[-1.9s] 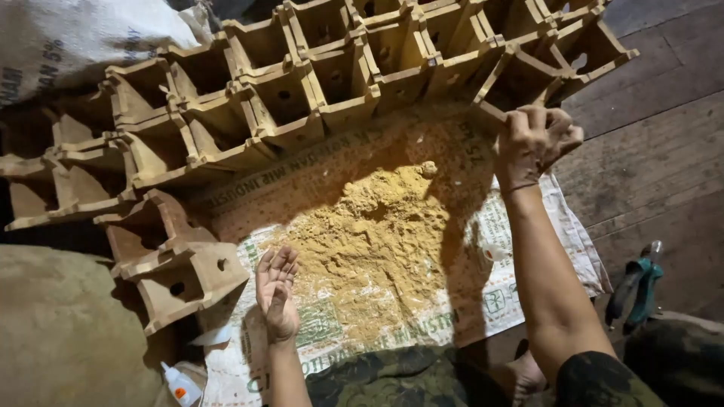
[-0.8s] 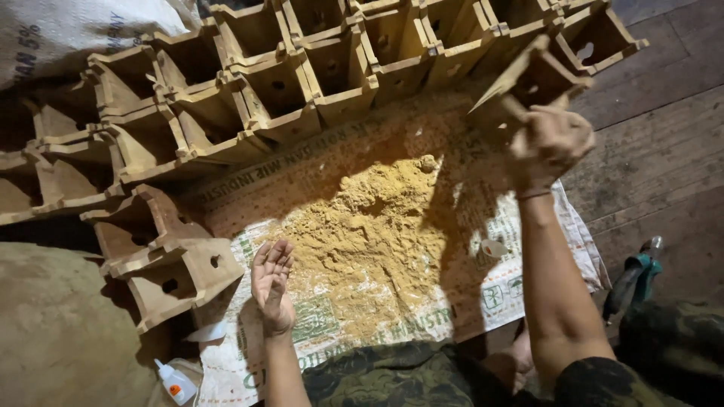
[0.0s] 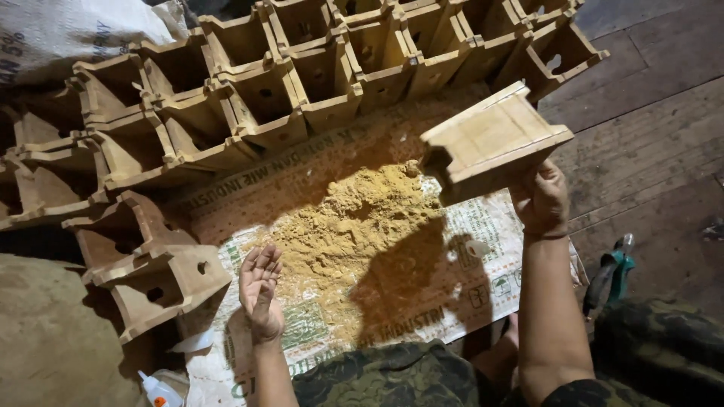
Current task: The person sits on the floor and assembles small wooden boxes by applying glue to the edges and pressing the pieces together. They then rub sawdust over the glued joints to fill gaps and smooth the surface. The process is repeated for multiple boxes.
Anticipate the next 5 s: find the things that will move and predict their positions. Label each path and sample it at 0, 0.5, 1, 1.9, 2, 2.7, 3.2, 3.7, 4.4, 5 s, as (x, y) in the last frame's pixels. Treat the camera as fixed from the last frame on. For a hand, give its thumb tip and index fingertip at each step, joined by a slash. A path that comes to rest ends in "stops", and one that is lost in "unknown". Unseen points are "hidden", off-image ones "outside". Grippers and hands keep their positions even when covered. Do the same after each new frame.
hollow wooden box with cut-out holes: (494, 144) (492, 112) (469, 135) (495, 82) (496, 80) (505, 169) (505, 169) (505, 169) (505, 169) hidden
hollow wooden box with cut-out holes: (163, 288) (163, 288) (163, 288) (163, 288) (163, 288) (163, 288) (204, 315) (300, 279) (363, 265) (363, 290)
left hand: (268, 284)/(257, 250) (269, 281)/(259, 248) (266, 285)/(257, 247) (268, 284)/(261, 247) (269, 284)/(262, 248) (213, 301)/(152, 312) (215, 340)/(216, 355) (285, 314)/(287, 312) (367, 314)/(350, 296) (347, 316)/(336, 309)
right hand: (533, 174)/(523, 149) (519, 147)/(490, 135) (497, 142)/(501, 150) (493, 95)/(501, 93) (492, 90)/(501, 87) unknown

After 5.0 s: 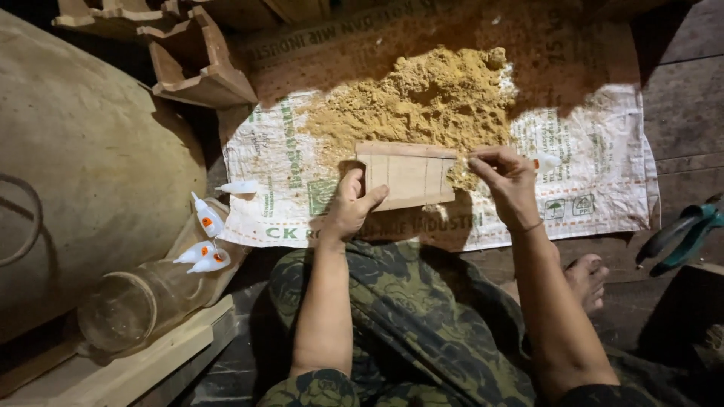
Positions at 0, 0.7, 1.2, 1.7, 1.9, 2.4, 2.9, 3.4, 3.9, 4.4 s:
left hand: (387, 190)/(377, 182) (396, 191)/(384, 169) (389, 194)/(377, 177) (383, 191)/(371, 179) (380, 189)/(370, 177) (384, 193)/(373, 176) (383, 192)/(374, 174) stops
right hand: (466, 163)/(470, 157) (441, 162)/(452, 150) (454, 149)/(456, 140) (467, 150)/(469, 150) (469, 147)/(473, 148) (433, 163)/(441, 145) (443, 153)/(447, 144) (441, 137)/(444, 132) (429, 163)/(438, 137) (453, 127)/(452, 122)

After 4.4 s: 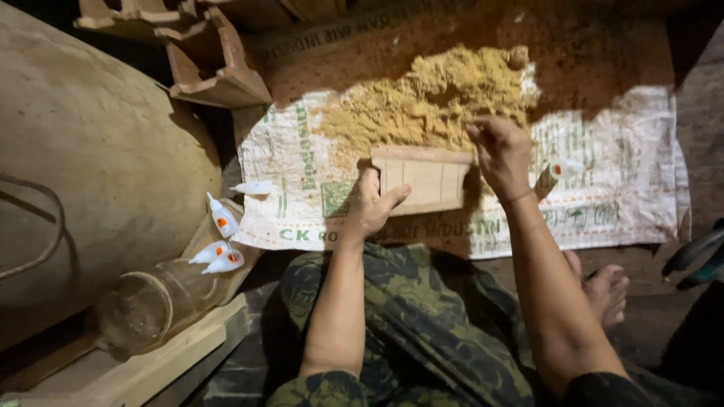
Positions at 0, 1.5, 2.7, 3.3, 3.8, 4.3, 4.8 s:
left hand: (399, 197)/(382, 170) (406, 196)/(389, 167) (406, 195)/(392, 175) (402, 192)/(383, 169) (410, 195)/(387, 170) (404, 195)/(387, 171) (413, 188)/(394, 161)
right hand: (468, 129)/(467, 124) (424, 161)/(438, 134) (430, 162)/(438, 136) (475, 118)/(473, 117) (487, 136)/(491, 137) (404, 182)/(409, 157) (383, 186)/(384, 150)

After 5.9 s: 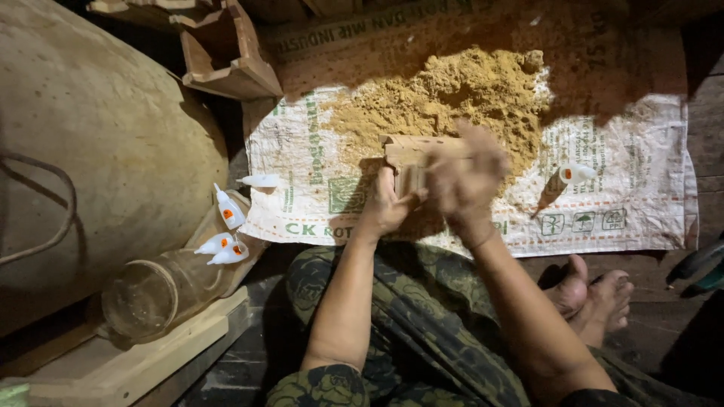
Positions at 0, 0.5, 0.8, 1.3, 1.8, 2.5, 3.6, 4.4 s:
left hand: (422, 195)/(399, 171) (420, 197)/(396, 170) (424, 198)/(400, 171) (422, 197)/(400, 174) (423, 197)/(400, 174) (425, 200)/(401, 179) (410, 205)/(401, 165) (420, 196)/(395, 172)
right hand: (429, 153)/(437, 146) (505, 156)/(509, 156) (459, 152)/(465, 150) (456, 136)/(464, 134) (474, 151)/(495, 128) (443, 136)/(443, 126) (401, 179)/(394, 142) (506, 145)/(510, 152)

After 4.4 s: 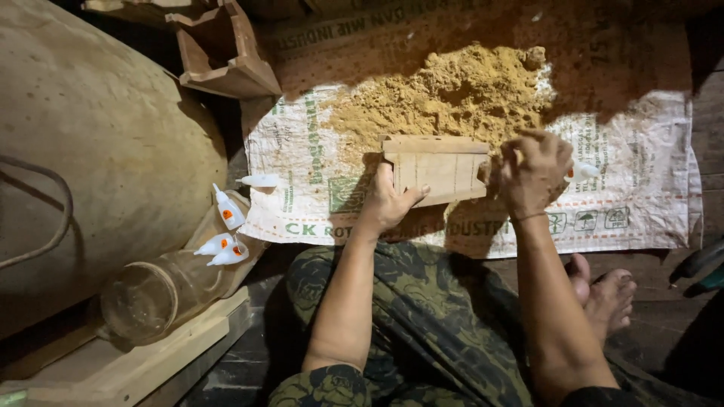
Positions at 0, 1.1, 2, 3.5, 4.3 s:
left hand: (420, 196)/(396, 172) (422, 198)/(404, 178) (429, 192)/(404, 159) (418, 194)/(395, 166) (425, 198)/(403, 165)
right hand: (508, 144)/(512, 151) (428, 147)/(435, 122) (501, 149)/(501, 144) (494, 158)/(501, 158) (457, 135)/(465, 131)

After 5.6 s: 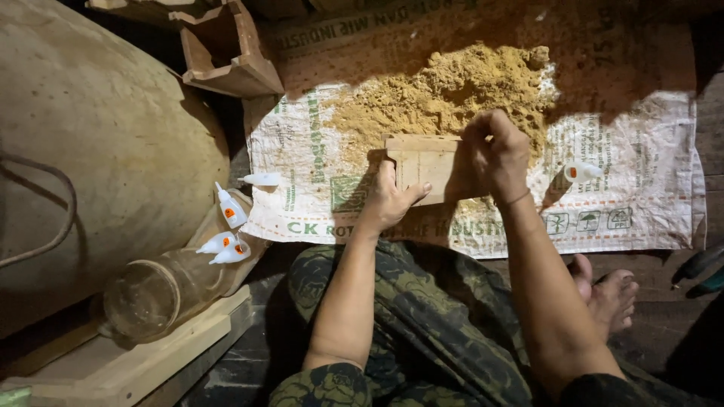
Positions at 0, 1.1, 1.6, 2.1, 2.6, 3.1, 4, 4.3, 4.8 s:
left hand: (422, 195)/(401, 166) (427, 194)/(405, 167) (412, 196)/(398, 163) (425, 192)/(406, 163) (416, 189)/(403, 177) (425, 193)/(406, 159) (423, 196)/(410, 170) (418, 190)/(404, 152) (423, 185)/(395, 183)
right hand: (470, 124)/(474, 131) (509, 139)/(511, 144) (416, 178)/(418, 152) (424, 176)/(420, 156) (414, 173)/(408, 146) (427, 176)/(423, 151) (456, 126)/(448, 118) (413, 171)/(406, 143) (646, 173)/(669, 148)

